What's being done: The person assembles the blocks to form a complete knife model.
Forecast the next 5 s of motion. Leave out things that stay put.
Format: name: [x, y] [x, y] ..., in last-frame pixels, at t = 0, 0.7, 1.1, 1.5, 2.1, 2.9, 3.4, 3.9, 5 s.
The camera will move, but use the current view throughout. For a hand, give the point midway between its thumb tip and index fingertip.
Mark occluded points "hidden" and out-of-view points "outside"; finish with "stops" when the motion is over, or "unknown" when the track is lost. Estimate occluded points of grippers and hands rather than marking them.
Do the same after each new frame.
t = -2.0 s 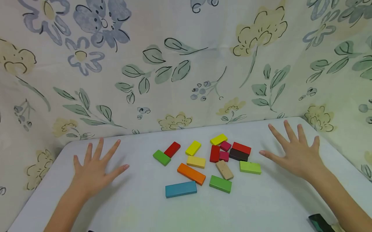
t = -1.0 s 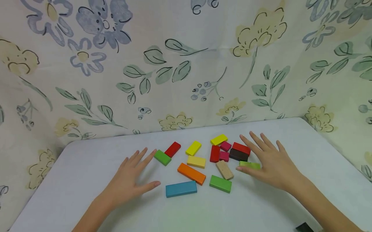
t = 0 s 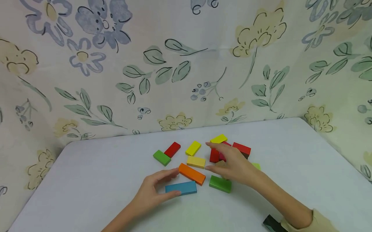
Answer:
long blue block: [181, 189] [181, 189] [179, 188] [168, 180] [167, 172] [162, 170] stops
long orange block: [192, 173] [191, 174] [191, 173] [191, 172] [192, 165] [192, 168] [190, 169] stops
pale yellow block: [196, 162] [196, 162] [196, 162] [196, 162] [194, 154] stops
red block: [214, 155] [214, 155] [214, 155] [214, 155] [214, 144] stops
left hand: [180, 181] [181, 186] [179, 185] [168, 178] [167, 170] [161, 169] [161, 169] stops
right hand: [206, 157] [193, 173] [193, 174] [194, 172] [195, 165] [195, 168] [193, 169] stops

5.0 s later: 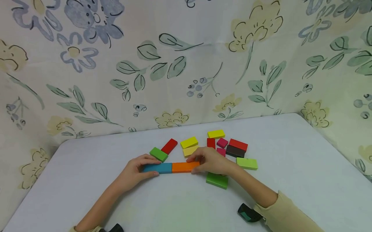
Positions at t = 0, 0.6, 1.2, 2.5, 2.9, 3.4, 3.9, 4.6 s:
green block: [217, 180] [217, 180] [217, 180] [214, 163] [210, 165] stops
small magenta block: [222, 142] [222, 142] [222, 142] [226, 135] stops
small magenta block: [221, 151] [221, 151] [221, 151] [223, 141] stops
natural wood block: hidden hidden [217, 162] [217, 147] [219, 151] stops
right hand: [189, 168] [203, 166] [212, 181] [209, 165] [207, 166] [205, 167] [206, 167] [232, 144]

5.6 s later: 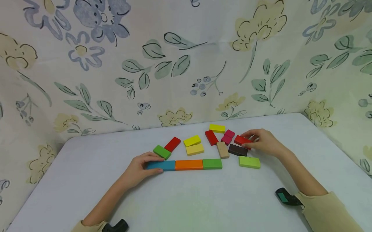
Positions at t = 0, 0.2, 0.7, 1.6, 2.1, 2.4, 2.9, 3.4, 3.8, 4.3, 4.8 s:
red block: [243, 142] [244, 142] [238, 142] [230, 164] [232, 163] [232, 163] [232, 163] [229, 164] stops
right hand: [243, 142] [243, 142] [237, 143] [228, 164] [229, 164] [228, 164] [228, 165] [226, 165] [223, 166] [226, 162] [246, 154]

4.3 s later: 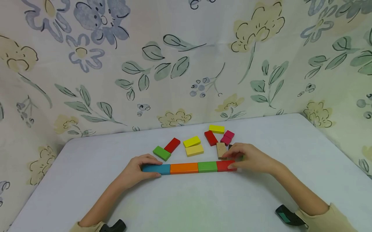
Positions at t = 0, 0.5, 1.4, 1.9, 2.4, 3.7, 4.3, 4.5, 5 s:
lime green block: hidden [253, 162] [251, 162] [246, 164] stops
right hand: [225, 163] [246, 155] [250, 163] [245, 164] [244, 165] [244, 155] [236, 151] [235, 151] [236, 148]

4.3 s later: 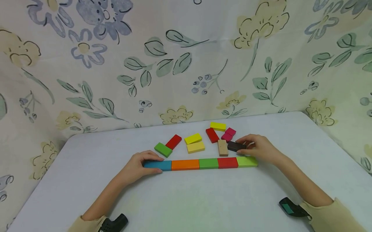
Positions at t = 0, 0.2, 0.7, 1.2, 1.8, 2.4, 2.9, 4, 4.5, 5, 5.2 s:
dark brown block: [237, 147] [237, 147] [236, 144] [220, 142] [204, 155] [194, 176] [193, 180] [190, 174] stops
right hand: [237, 149] [237, 149] [237, 146] [222, 144] [205, 158] [193, 178] [193, 183] [196, 176] [196, 176] [195, 175] [195, 171]

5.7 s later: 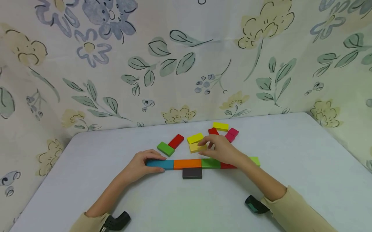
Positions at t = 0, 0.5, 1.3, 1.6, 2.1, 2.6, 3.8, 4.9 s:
pale yellow block: [198, 147] [198, 148] [201, 154] [199, 163] [193, 177] [192, 183] stops
right hand: [199, 151] [198, 148] [200, 155] [199, 164] [191, 179] [190, 186] [192, 185] [209, 137]

